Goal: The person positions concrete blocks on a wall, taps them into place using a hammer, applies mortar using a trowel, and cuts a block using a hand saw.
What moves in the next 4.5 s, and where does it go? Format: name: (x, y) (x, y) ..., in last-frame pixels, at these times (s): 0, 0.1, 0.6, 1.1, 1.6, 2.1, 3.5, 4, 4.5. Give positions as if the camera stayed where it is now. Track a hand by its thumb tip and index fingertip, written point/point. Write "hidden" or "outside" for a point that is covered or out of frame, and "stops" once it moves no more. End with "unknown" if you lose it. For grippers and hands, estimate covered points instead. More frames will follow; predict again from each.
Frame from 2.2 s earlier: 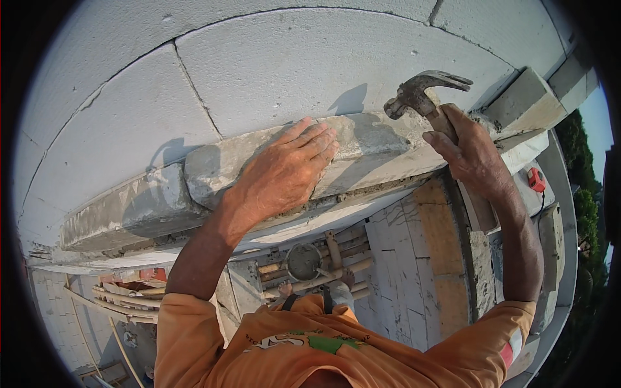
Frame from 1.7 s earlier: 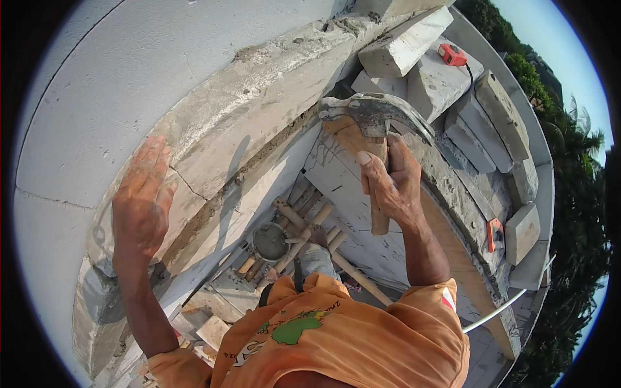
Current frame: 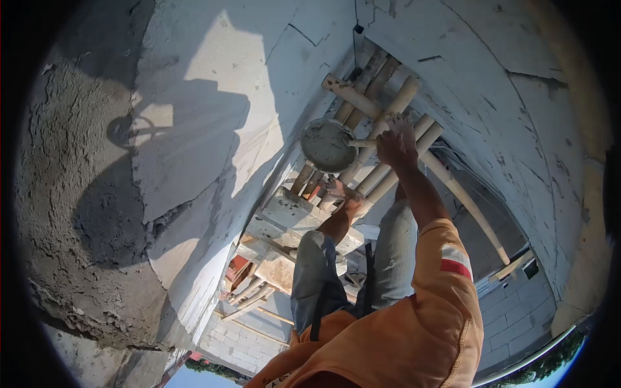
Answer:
mortar trowel: (353, 144) (351, 142) (338, 150) (332, 143) (332, 147) (331, 162) hidden hidden hidden
left hand: (135, 352)/(109, 333) (150, 326)/(126, 308) (140, 316)/(119, 300) (127, 317)/(106, 303) (108, 318)/(89, 304) unknown
right hand: (382, 154)/(382, 145) (369, 144)/(371, 137) (352, 159)/(353, 156) (338, 154)/(338, 149) (347, 159)/(347, 152) (369, 181)/(363, 167) unknown

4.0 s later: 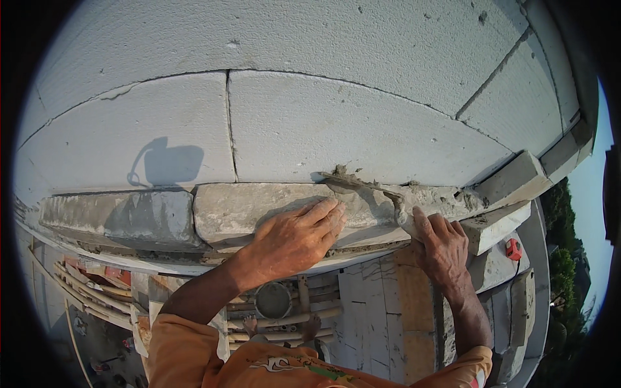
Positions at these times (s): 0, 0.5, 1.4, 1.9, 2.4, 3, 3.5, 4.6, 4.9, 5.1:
mortar trowel: (372, 188) (382, 198) (378, 197) (405, 197) (374, 212) (390, 208) (351, 231) (300, 299) (260, 289) (255, 284)
left hand: (324, 234)/(340, 222) (324, 233)/(339, 222) (325, 231)/(338, 221) (321, 233)/(335, 220) (321, 238)/(335, 225) (229, 259)/(225, 236) (156, 273)/(140, 259) (143, 283)/(125, 270) (126, 272)/(100, 258) (115, 269)/(90, 256)
right hand: (420, 242)/(418, 208) (434, 250)/(430, 219) (424, 244)/(422, 219) (437, 268)/(446, 234) (426, 258)/(429, 240) (438, 262)/(439, 265) (403, 303)/(410, 278) (331, 347)/(334, 325) (298, 340)/(299, 313) (294, 333)/(293, 309)

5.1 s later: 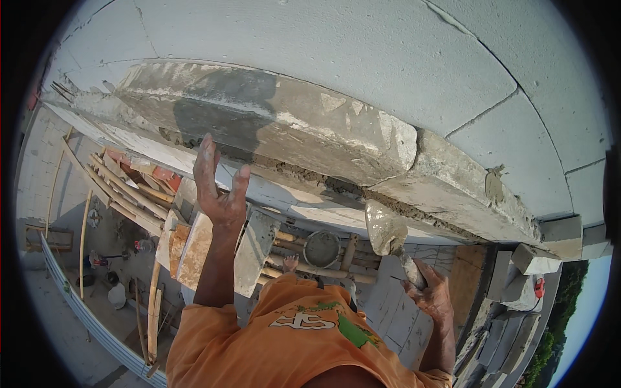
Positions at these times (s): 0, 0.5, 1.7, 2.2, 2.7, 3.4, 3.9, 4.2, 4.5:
mortar trowel: (387, 231) (369, 225) (362, 230) (368, 240) (375, 241) (372, 238) (379, 243) (378, 241) (386, 240)
dark grey stained concrete block: (272, 116) (272, 116) (289, 122) (288, 126) (320, 125) (327, 123) (321, 116) stops
left hand: (248, 168)/(214, 143) (292, 184)/(241, 141) (357, 103)/(343, 96) (368, 116)/(345, 98) (428, 203)/(428, 135) (432, 171)/(423, 135) (448, 143)/(432, 127) (454, 140)/(441, 125) (443, 198)/(457, 165)
right hand: (406, 285)/(415, 263) (397, 269)/(401, 247) (385, 262)/(386, 242) (386, 269)/(388, 254) (383, 272)/(388, 258) (381, 270)/(386, 257) (391, 276)/(395, 261) (392, 279)/(396, 263) (394, 279)/(401, 261)

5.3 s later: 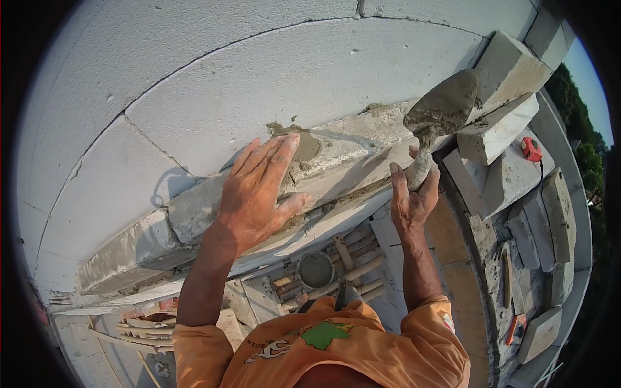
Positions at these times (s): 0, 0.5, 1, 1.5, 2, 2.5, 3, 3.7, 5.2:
mortar trowel: (441, 109) (392, 99) (386, 111) (388, 110) (391, 126) (362, 113) (382, 124) (422, 112) (344, 119)
long cracked concrete block: (320, 167) (304, 169) (303, 170) (304, 172) (308, 171) (301, 174) (298, 175) (311, 168) (323, 162)
left hand: (303, 199)/(292, 142) (295, 204)/(272, 138) (294, 199)/(272, 137) (305, 190)/(276, 139) (303, 197)/(279, 144) (296, 199)/(270, 136) (289, 200)/(275, 140) (293, 189)/(280, 137) (299, 191)/(292, 162)
right hand: (393, 169)/(410, 155) (369, 152)/(389, 135) (367, 153)/(389, 137) (369, 153)/(389, 137) (367, 156)/(388, 142) (364, 152)/(383, 136) (366, 155)/(386, 141) (395, 160)/(413, 146) (396, 135)/(386, 117)

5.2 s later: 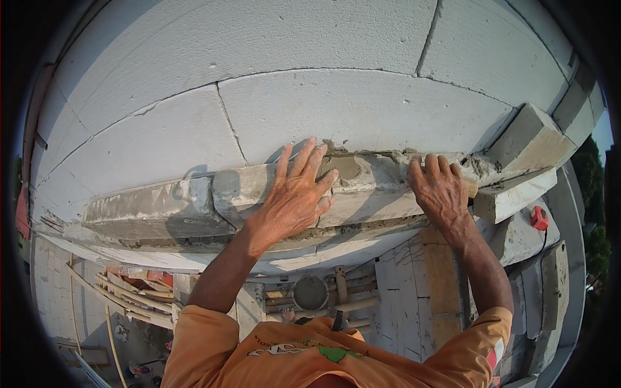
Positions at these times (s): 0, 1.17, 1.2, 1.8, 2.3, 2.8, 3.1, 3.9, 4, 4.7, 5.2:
mortar trowel: (383, 155) (518, 268) (523, 275) (508, 359) (510, 348) (510, 348) hidden hidden hidden hidden hidden
small pale block chip: hidden hidden hidden hidden hidden hidden hidden (380, 208) (375, 224) (408, 203) (377, 221)
left hand: (332, 203)/(334, 178) (310, 190)/(319, 163) (307, 189)/(316, 162) (286, 171)/(297, 148) (295, 172)/(307, 149) (305, 197)/(310, 170) (326, 205)/(325, 182) (337, 198)/(337, 176) (337, 198)/(337, 177) (340, 199)/(328, 186) (316, 221)/(305, 201)
right hand: (422, 179)/(418, 162) (496, 292)/(492, 297) (501, 300)/(496, 306) (495, 366)/(493, 368) (505, 365)/(512, 365) (479, 330)/(483, 324) (501, 330)/(504, 328) (386, 204)/(385, 197) (381, 221)/(380, 214) (418, 204)/(410, 194) (383, 223)/(381, 215)

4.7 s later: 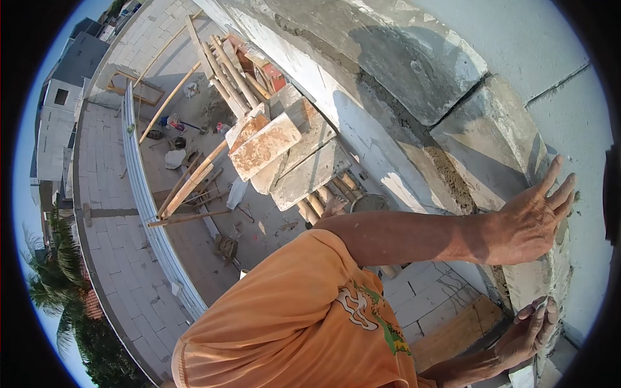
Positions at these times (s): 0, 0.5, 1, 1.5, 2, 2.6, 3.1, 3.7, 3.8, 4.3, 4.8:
small pale block chip: (540, 303) (525, 286) (462, 251) (443, 235) (434, 236) (429, 238) (420, 230) (412, 224) (413, 225) (409, 219) (411, 220)
small dark stone chip: hidden hidden (293, 73) (291, 39) (294, 35) (290, 39) (287, 22) stops
left hand: (539, 241)/(542, 217) (518, 231)/(537, 211) (302, 67)/(299, 66) (293, 36)/(292, 35) (295, 34)/(295, 35) (281, 39)/(284, 37) (282, 21)/(284, 23) (285, 22)/(285, 24) stops
right hand: (540, 313)/(547, 300) (525, 294)/(530, 287) (467, 253)/(468, 251) (446, 233)/(449, 232) (437, 234)/(433, 238) (432, 235)/(429, 240) (423, 226)/(418, 235) (415, 219)/(412, 229) (416, 220)/(412, 230) (412, 215)/(409, 222) (413, 216)/(410, 223)

